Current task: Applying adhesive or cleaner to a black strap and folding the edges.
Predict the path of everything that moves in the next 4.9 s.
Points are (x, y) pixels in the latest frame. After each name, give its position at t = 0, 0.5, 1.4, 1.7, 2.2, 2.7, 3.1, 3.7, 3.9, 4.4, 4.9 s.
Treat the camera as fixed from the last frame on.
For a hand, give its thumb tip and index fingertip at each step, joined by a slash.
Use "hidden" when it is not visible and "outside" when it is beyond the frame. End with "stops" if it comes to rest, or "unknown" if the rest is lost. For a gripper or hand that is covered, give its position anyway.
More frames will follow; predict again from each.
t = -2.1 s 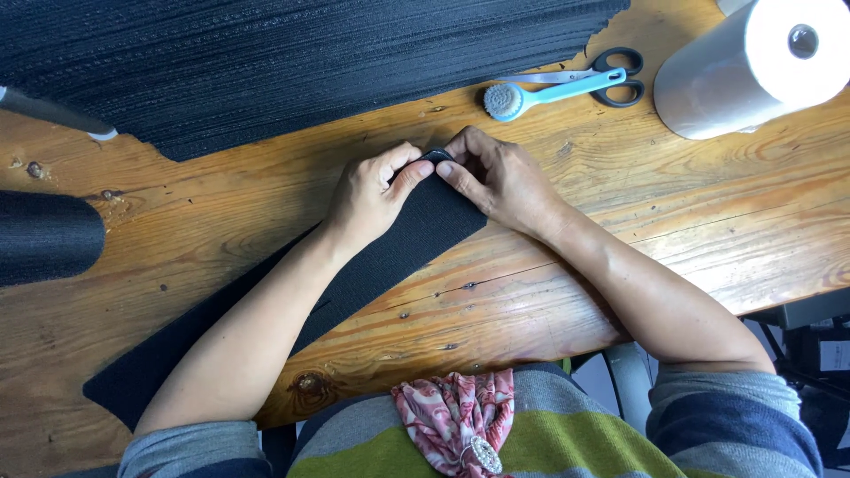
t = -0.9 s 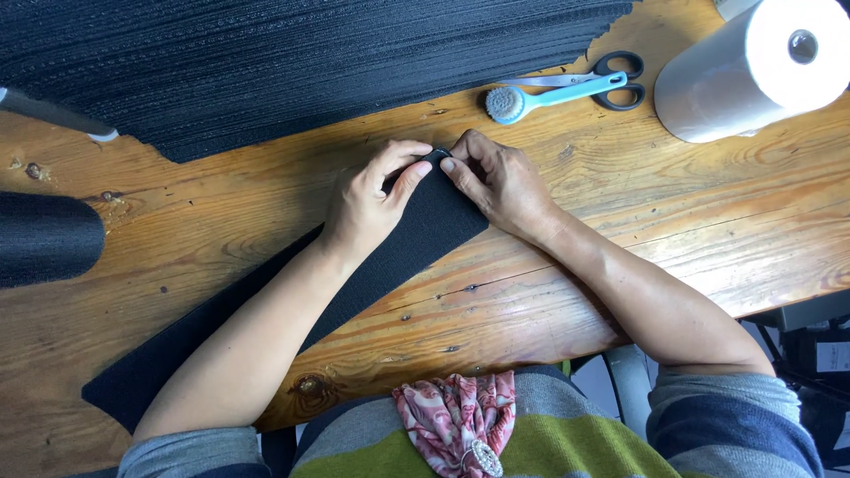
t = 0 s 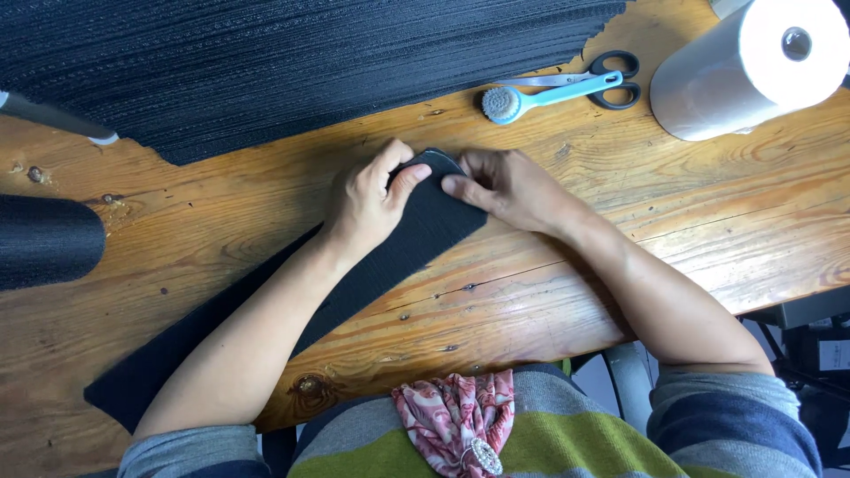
black fabric strap: (345, 293) (340, 288) (334, 284) (329, 280) stops
light blue brush: (550, 96) (550, 96) (550, 96) (550, 96) (550, 96) (550, 96) (550, 96) (550, 96) (526, 97) (513, 195) (513, 195)
black-handled scissors: (580, 78) (580, 78) (580, 78) (580, 78) (580, 78) (580, 78) (580, 78) (580, 78) (580, 78) (580, 78) (562, 122)
left hand: (428, 169)/(410, 165) (420, 162)/(403, 166) (418, 159)/(401, 167) (423, 156)/(402, 172) (432, 162)/(395, 185) (426, 166)/(385, 189) (429, 167)/(387, 188) (423, 171)/(417, 164) (424, 171)/(422, 154) (423, 168)/(412, 176) (424, 165)/(397, 185)
right hand: (446, 187)/(467, 194) (456, 206)/(485, 224) (455, 194)/(468, 216) (456, 196)/(474, 219) (458, 198)/(473, 215) (449, 170)/(460, 187) (447, 165)/(450, 174) (517, 118)/(534, 89) (529, 117)/(541, 93) (538, 148)/(525, 160) (495, 163)/(510, 159)

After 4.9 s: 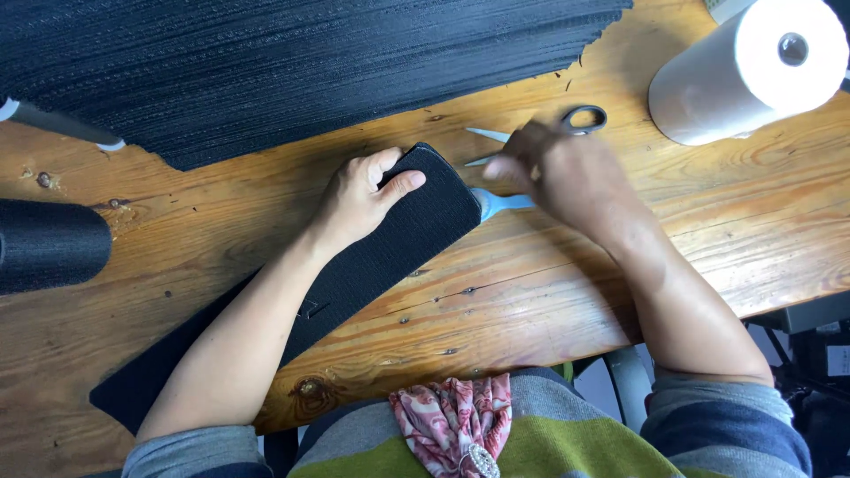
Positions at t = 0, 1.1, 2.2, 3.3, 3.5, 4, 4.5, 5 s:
black fabric strap: (328, 284) (303, 297) (301, 295) (303, 291) (300, 290) (299, 292) (300, 289) (306, 289)
light blue brush: (510, 202) (466, 205) (554, 189) stops
black-handled scissors: (558, 129) (544, 145) stops
left hand: (424, 170)/(397, 190) (396, 187)/(371, 205) (394, 185)/(357, 212) (382, 172)/(347, 202) (378, 166)/(346, 199) (379, 166)/(348, 194) (380, 164)/(340, 198) (386, 171)/(368, 159)
right hand: (494, 167)/(509, 163) (444, 234)/(452, 211) (445, 232)/(466, 239) (436, 236)/(447, 242) (430, 233)/(442, 241) (431, 221)/(442, 238) stops

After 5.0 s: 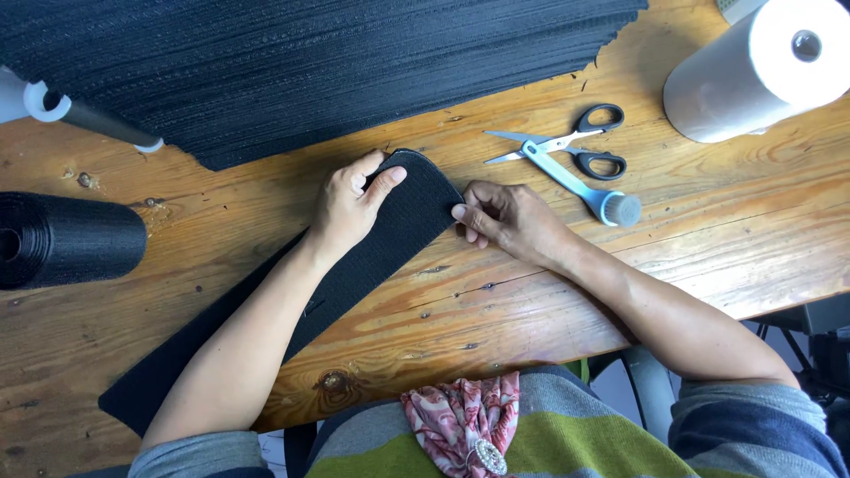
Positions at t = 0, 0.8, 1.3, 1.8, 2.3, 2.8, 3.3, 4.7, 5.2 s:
light blue brush: (575, 185) (575, 185) (578, 130) (697, 167) stops
black-handled scissors: (563, 142) (563, 142) (562, 156) (563, 156) (551, 137) (544, 133) stops
left hand: (409, 169)/(390, 158) (410, 169)/(401, 164) (397, 167)/(388, 186) (388, 158)/(357, 185) (381, 157)/(355, 186) (387, 161)/(370, 188) (408, 150)/(390, 188) (399, 157)/(391, 174) (406, 175)/(399, 163)
right hand: (454, 215)/(465, 229) (482, 188)/(479, 171) (576, 140)/(563, 115) (611, 146)/(583, 129) (579, 163)/(591, 128) (450, 205)/(450, 203) (457, 206)/(465, 214) (455, 204)/(460, 210) (456, 203)/(458, 207)

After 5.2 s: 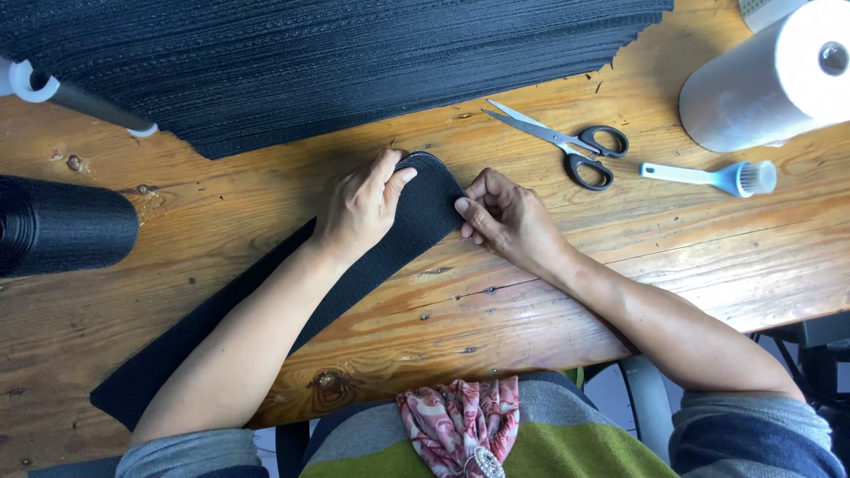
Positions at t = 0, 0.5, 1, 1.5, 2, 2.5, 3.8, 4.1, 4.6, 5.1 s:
black fabric strap: (343, 289) (332, 282) (332, 282) (329, 278) (323, 275) (325, 276) (315, 281) stops
left hand: (410, 174)/(404, 160) (409, 167)/(396, 168) (411, 164)/(397, 171) (402, 159)/(393, 155) (392, 150)/(378, 141) (396, 154)/(376, 137) (401, 150)/(371, 183) (404, 155)/(377, 185) (408, 166)/(381, 185) (407, 174)/(371, 192)
right hand: (461, 204)/(463, 209) (461, 202)/(465, 207) (465, 205)/(463, 204) (503, 177)/(492, 159) (521, 170)/(520, 160) (451, 201)/(455, 188) (456, 207)/(459, 207) stops

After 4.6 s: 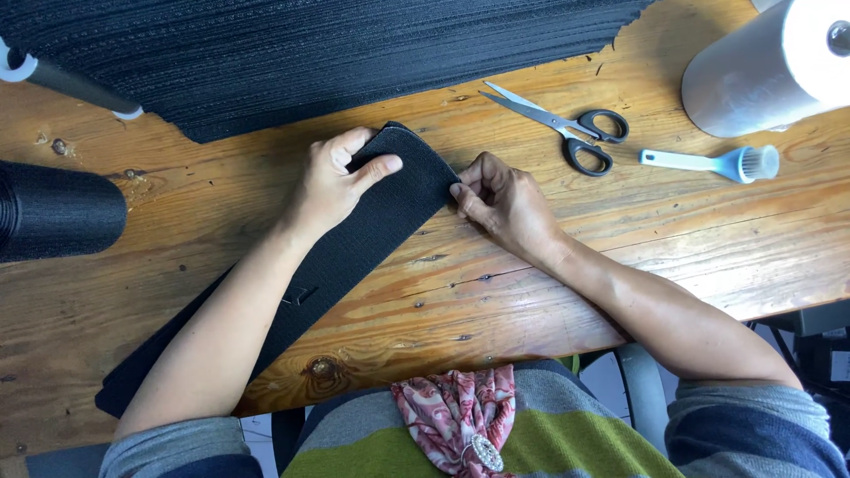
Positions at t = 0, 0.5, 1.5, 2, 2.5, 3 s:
left hand: (403, 152)/(375, 171) (402, 160)/(365, 178) (389, 140)/(396, 122) (389, 140)/(376, 120) (399, 151)/(404, 116) (397, 151)/(408, 160)

